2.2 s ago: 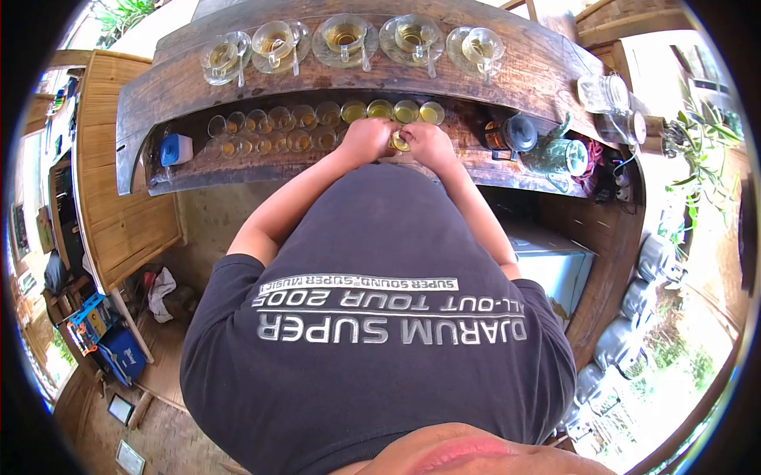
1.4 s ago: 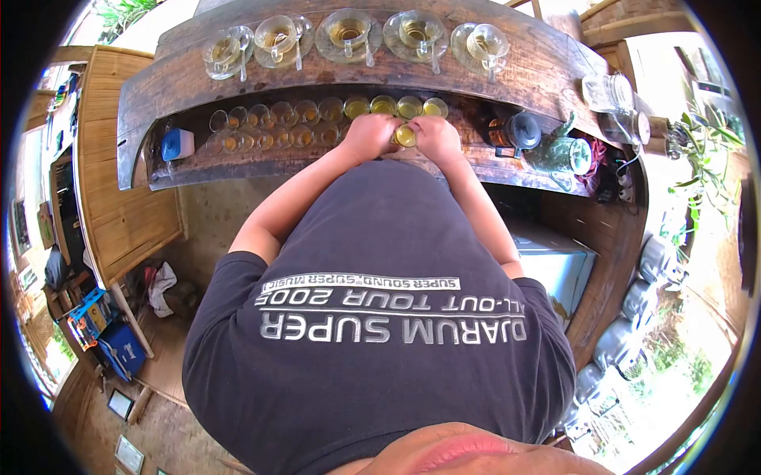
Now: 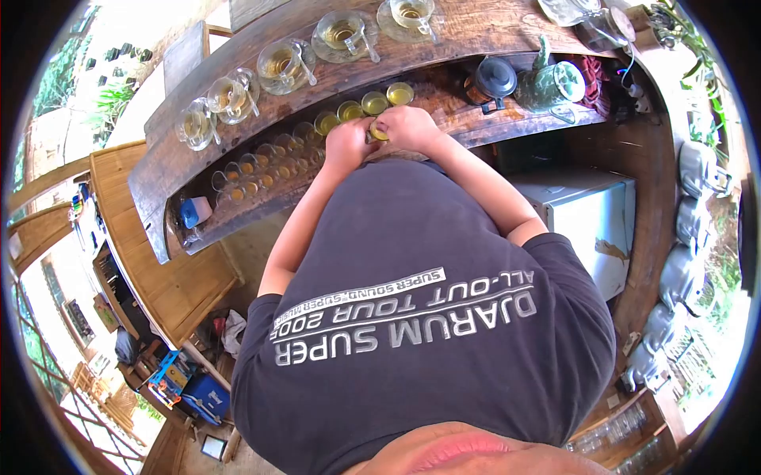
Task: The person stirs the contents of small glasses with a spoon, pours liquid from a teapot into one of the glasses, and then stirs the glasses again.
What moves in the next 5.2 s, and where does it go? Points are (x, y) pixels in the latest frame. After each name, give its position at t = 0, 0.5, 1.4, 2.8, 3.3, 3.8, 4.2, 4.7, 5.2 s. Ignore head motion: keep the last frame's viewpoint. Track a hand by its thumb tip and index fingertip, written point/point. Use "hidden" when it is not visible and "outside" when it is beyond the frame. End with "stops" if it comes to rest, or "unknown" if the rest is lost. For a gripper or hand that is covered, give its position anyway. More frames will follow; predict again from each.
small metal spoon: (377, 127) (377, 126) (378, 124) (379, 123) (390, 126) (449, 134) (436, 110) (431, 106) (431, 106)
left hand: (380, 143)/(377, 121) (382, 140)/(376, 123) (383, 141)/(378, 121) (382, 142)/(379, 122) (386, 143)/(376, 116) (372, 149)/(371, 120) (410, 145)/(412, 123) (524, 143)/(531, 123) (559, 114)/(567, 72)
right hand: (380, 126)/(385, 127) (382, 126)/(383, 123) (383, 125)/(384, 122) (387, 127)/(387, 124) (397, 128)/(396, 125) (464, 137)/(463, 136) (439, 133)/(443, 121) (555, 135)/(562, 129) (571, 108)/(564, 119)

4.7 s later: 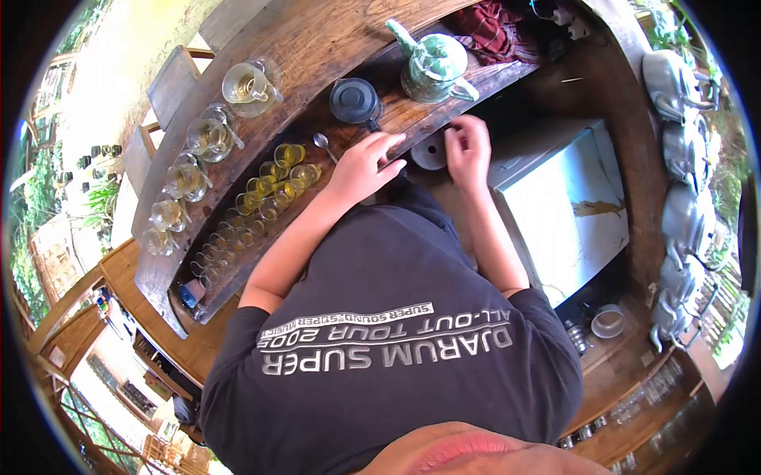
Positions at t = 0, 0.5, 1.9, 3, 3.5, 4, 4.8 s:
green and white mottled teapot: (433, 68) (440, 64) (284, 244) (305, 267) (302, 268) (301, 273) (297, 279)
left hand: (401, 162)/(402, 136) (439, 104)/(424, 52) (275, 290)/(242, 285) (299, 288)/(275, 260) stops
right hand: (447, 128)/(454, 118) (462, 85)/(460, 100) (317, 278)/(334, 291) (330, 274)/(341, 291) stops

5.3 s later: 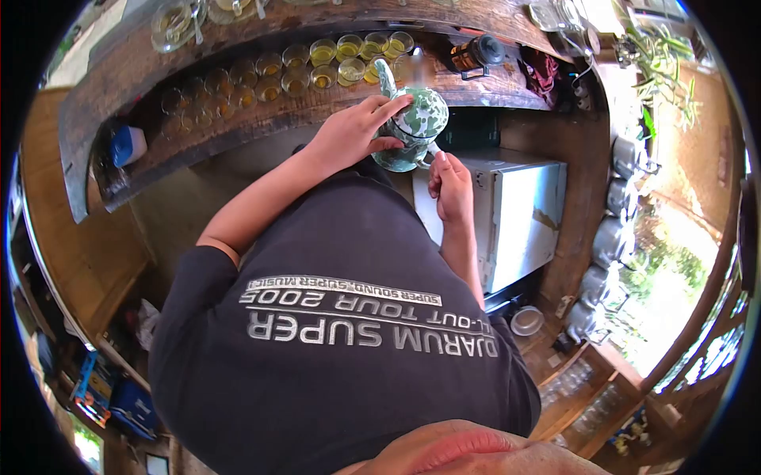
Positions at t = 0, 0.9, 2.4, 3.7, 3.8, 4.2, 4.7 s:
green and white mottled teapot: (410, 126) (462, 152) (521, 72) stops
small metal spoon: (419, 62) (419, 62) (419, 62) (438, 58) (399, 69) (378, 67) (351, 67)
left hand: (398, 143)/(408, 97) (459, 163)/(476, 128) (509, 122)/(522, 92) (318, 110)/(317, 91) (320, 108)/(319, 92) (309, 109)/(306, 97) (327, 89)/(327, 73)
right hand: (440, 148)/(436, 170) (477, 169)/(469, 182) (515, 113)/(517, 112) (436, 73)/(433, 75) (414, 78)/(415, 79) (359, 68)/(359, 65) (352, 65)/(353, 65)

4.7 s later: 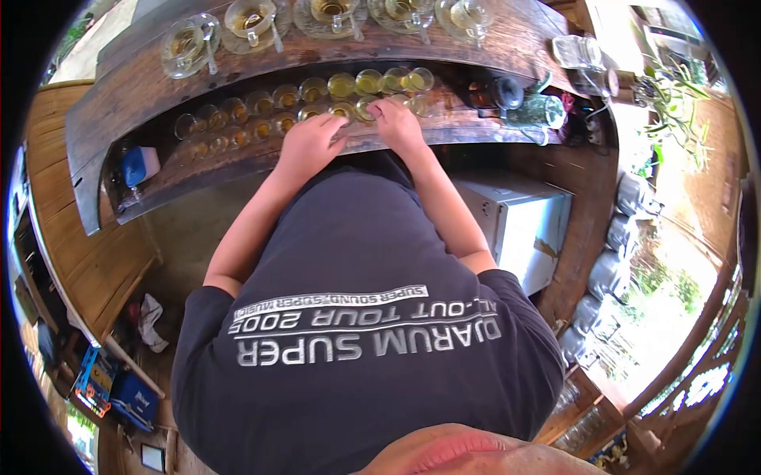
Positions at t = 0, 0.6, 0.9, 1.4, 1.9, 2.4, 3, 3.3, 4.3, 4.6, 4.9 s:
left hand: (345, 136)/(346, 119) (367, 124)/(369, 93) (370, 122)/(372, 90) (376, 120)/(372, 92) (370, 122)/(365, 95) stops

